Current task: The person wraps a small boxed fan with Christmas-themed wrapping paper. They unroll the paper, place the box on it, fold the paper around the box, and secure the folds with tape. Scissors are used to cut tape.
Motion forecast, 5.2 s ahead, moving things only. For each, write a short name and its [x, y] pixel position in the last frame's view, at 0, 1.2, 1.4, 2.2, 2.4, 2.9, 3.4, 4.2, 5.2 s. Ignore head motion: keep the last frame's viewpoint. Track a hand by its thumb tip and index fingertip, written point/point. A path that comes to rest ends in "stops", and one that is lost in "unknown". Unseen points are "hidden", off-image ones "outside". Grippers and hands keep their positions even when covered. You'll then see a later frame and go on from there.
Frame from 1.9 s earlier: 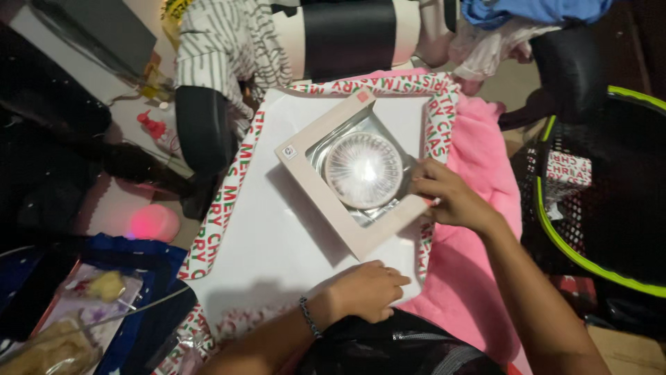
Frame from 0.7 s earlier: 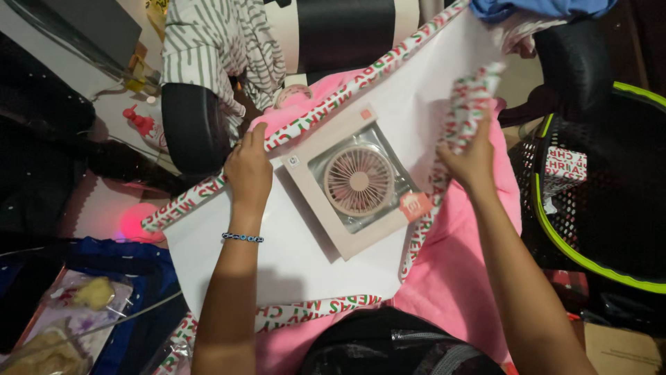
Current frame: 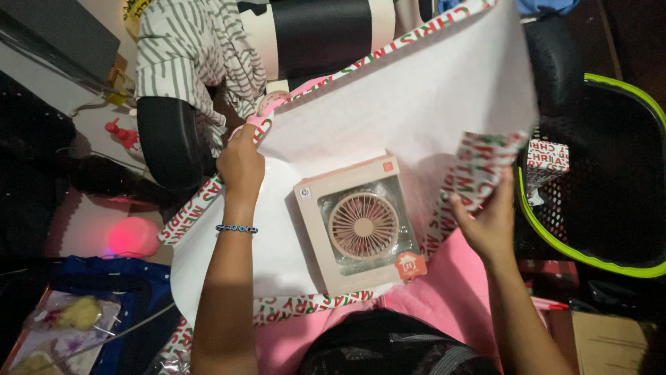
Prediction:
pink boxed fan: [360, 225] [373, 227] [370, 192] [369, 175] [369, 175] [369, 175] [369, 175] [369, 175] [373, 185]
Merry Christmas wrapping paper sheet: [343, 187] [367, 193] [368, 193] [369, 200] [372, 198] [371, 207] [371, 209] [368, 199] [370, 190]
left hand: [248, 145]/[254, 132] [323, 128]/[339, 108] [298, 174]/[307, 157] [328, 291]/[323, 288] [291, 276]/[290, 272] [284, 239]/[285, 228] [334, 227]/[322, 223] [308, 153]/[311, 134] [291, 106]/[299, 98]
right hand: [453, 197]/[493, 158] [393, 285]/[374, 260] [404, 253]/[382, 228] [442, 281]/[429, 264] [466, 250]/[467, 239] [468, 203]/[473, 183] [487, 199]/[493, 187] [398, 215]/[407, 205] [398, 230]/[402, 226]

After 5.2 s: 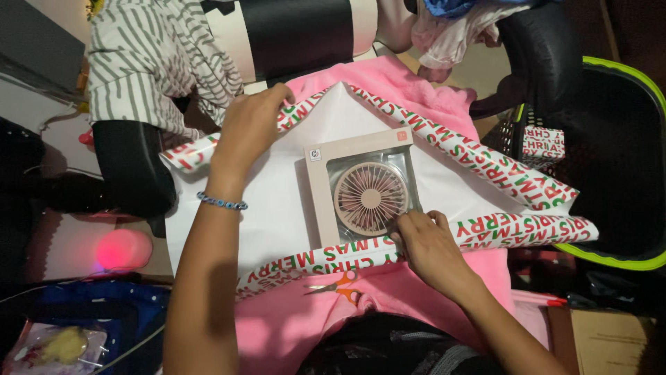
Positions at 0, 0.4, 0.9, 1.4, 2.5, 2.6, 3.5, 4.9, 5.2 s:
pink boxed fan: [365, 193] [365, 196] [372, 190] [374, 188] [347, 113] [333, 119] [330, 133] [363, 161] [340, 161]
Merry Christmas wrapping paper sheet: [362, 198] [364, 201] [370, 195] [371, 194] [337, 154] [332, 153] [342, 169] [361, 178] [361, 178]
left hand: [277, 110]/[285, 102] [331, 134]/[337, 124] [338, 122]/[350, 101] [349, 123]/[357, 105] [215, 85]/[218, 83] [221, 115]/[223, 106] [310, 160]/[295, 153] [322, 158]/[322, 129] [344, 208]/[300, 172]
right hand: [393, 238]/[398, 233] [391, 242]/[395, 228] [415, 261]/[402, 222] [412, 249]/[407, 235] [423, 87]/[408, 86] [397, 91]/[384, 90] [443, 190]/[443, 143] [329, 217]/[334, 181] [375, 145]/[381, 109]

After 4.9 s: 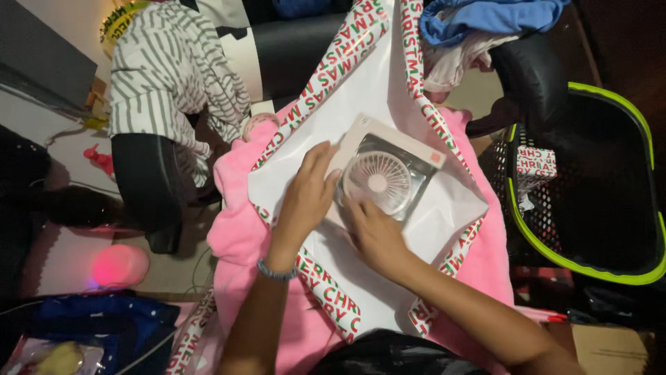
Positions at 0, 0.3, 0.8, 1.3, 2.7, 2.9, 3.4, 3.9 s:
pink boxed fan: [381, 179] [359, 179] [371, 167] [379, 169] stops
Merry Christmas wrapping paper sheet: [369, 193] [369, 193] [369, 193] [376, 207] [370, 210] [380, 194] [374, 198] [382, 210]
left hand: [334, 175]/[334, 148] [354, 224]/[311, 189] [310, 180]/[307, 149] [308, 293]/[313, 275] [249, 258]/[261, 234] [269, 232]/[268, 212] [251, 322]/[252, 269] [263, 272]/[271, 271]
right hand: [339, 232]/[344, 197] [385, 163]/[390, 129] [422, 208]/[427, 170] [470, 291]/[452, 271] [489, 188]/[490, 172] [483, 173]/[491, 157] [542, 268]/[537, 261] [534, 266]/[529, 261]

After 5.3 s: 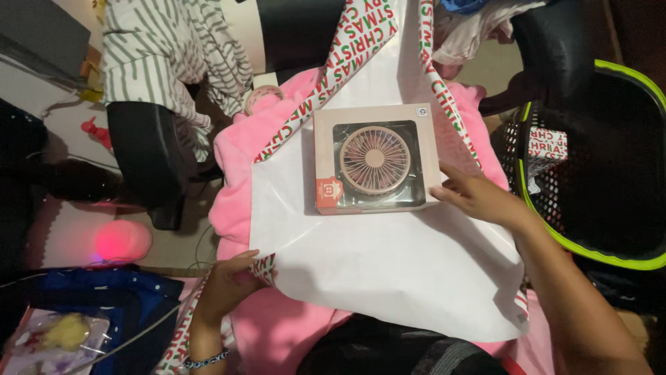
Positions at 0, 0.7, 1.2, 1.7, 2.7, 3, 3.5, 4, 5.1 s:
pink boxed fan: [375, 158] [377, 113] [377, 113] [377, 113] [375, 108] [371, 105] [371, 130] [371, 128] [383, 127]
Merry Christmas wrapping paper sheet: [380, 198] [375, 178] [378, 151] [369, 150] [375, 143] [374, 140] [376, 158] [378, 154] [383, 153]
left hand: [269, 280]/[266, 258] [253, 250]/[250, 242] [253, 172]/[252, 168] [258, 170]/[255, 170] [335, 129]/[321, 128] [335, 124]/[319, 122] [339, 153]/[320, 153] [339, 144]/[331, 135] [373, 139]/[362, 121]
right hand: [436, 193]/[435, 166] [520, 251]/[521, 245] [503, 145]/[511, 134] [408, 133]/[415, 121] [408, 127]/[417, 120] [406, 121]/[411, 113] [413, 144]/[414, 135] [413, 136]/[418, 128] [408, 133]/[421, 127]

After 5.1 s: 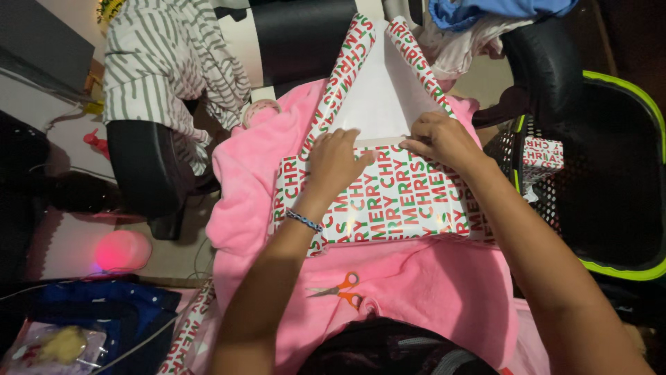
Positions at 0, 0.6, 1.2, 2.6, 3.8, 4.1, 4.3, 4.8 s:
pink boxed fan: [379, 143] [380, 142] [363, 147] [363, 146] [382, 140] stops
left hand: [370, 154]/[358, 136] [356, 144]/[356, 144] [300, 158]/[304, 113] [257, 147]/[245, 143] [379, 146]/[353, 141] [374, 145]/[351, 145] stops
right hand: [405, 147]/[418, 141] [405, 135]/[412, 133] [406, 134]/[413, 135] [407, 134]/[412, 134] [409, 130]/[416, 131] [411, 131]/[416, 132] [415, 131]/[419, 132] [405, 131]/[410, 133]

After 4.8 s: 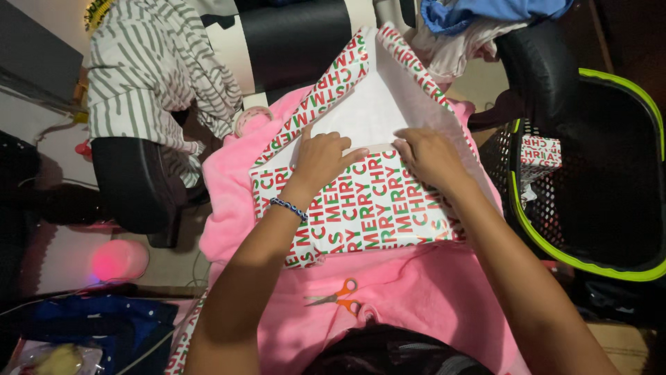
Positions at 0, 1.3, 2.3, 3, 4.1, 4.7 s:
pink boxed fan: [375, 149] [358, 153] [358, 149] [355, 151] [375, 195] [375, 195]
Merry Christmas wrapping paper sheet: [371, 171] [362, 178] [363, 178] [360, 178] [376, 175] [379, 177]
left hand: [366, 153]/[344, 156] [275, 272]/[264, 250] [261, 274]/[256, 246] [232, 263]/[235, 233] [368, 311]/[365, 295] [294, 293]/[288, 279]
right hand: [397, 140]/[402, 141] [404, 139]/[406, 142] [403, 140]/[405, 143] [400, 143]/[404, 148] [483, 281]/[483, 237] [496, 276]/[508, 260]

